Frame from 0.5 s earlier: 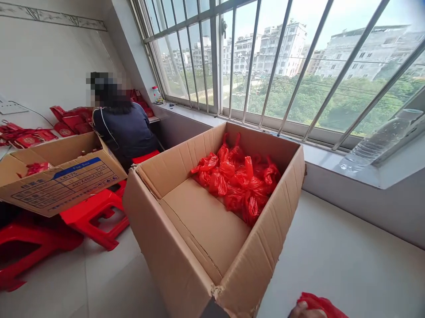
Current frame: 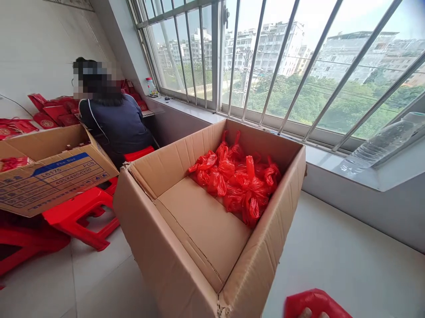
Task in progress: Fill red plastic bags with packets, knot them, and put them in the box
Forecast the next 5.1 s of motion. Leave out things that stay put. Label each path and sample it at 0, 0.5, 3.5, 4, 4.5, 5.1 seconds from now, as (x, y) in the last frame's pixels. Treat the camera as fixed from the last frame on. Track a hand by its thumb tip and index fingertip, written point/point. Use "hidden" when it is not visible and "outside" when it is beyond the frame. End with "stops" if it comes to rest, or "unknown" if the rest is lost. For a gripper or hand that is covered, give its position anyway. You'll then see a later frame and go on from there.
red plastic bag with packets: hidden outside hidden hidden (330, 230) (330, 230)

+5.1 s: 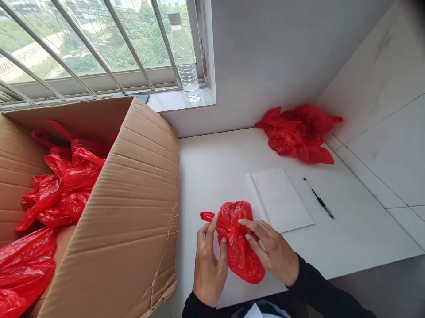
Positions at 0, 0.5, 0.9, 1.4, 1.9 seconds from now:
red plastic bag with packets: (239, 238) (233, 238) (239, 233) (246, 241) (253, 245)
left hand: (223, 237)/(218, 218) (210, 246)/(211, 237) (208, 242)/(210, 234) (215, 242)/(206, 248) (216, 250)/(204, 236)
right hand: (250, 236)/(240, 224) (268, 219)/(265, 214) (274, 215)/(271, 216) (278, 226)/(292, 245) (286, 222)/(284, 227)

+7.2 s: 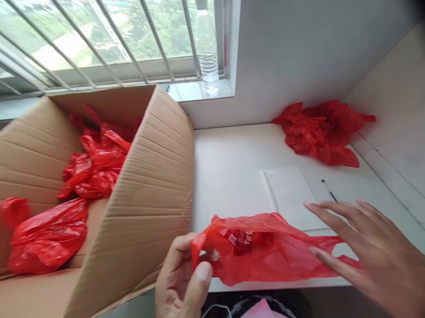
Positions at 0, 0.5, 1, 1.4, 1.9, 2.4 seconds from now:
red plastic bag with packets: hidden outside (268, 261) (248, 264) (245, 236) (250, 239)

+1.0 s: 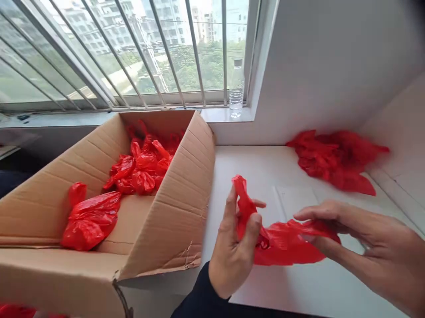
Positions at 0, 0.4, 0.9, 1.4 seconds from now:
red plastic bag with packets: (282, 240) (266, 239) (263, 225) (265, 235)
left hand: (259, 217)/(246, 186) (298, 240)/(296, 238) (268, 211)/(269, 218) (258, 227)/(275, 215)

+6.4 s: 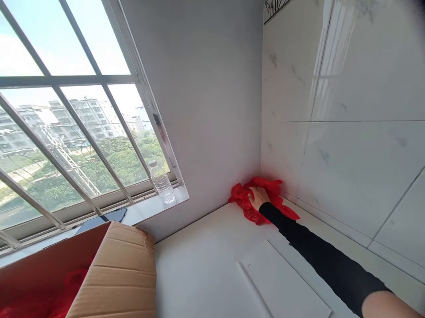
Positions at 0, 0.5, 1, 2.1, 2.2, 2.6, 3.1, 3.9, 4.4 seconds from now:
red plastic bag with packets: hidden (244, 198) outside outside outside outside outside outside outside
right hand: (248, 194)/(250, 191) (242, 187)/(243, 189) (250, 288)/(244, 294) outside outside outside (285, 315)/(281, 315) outside outside

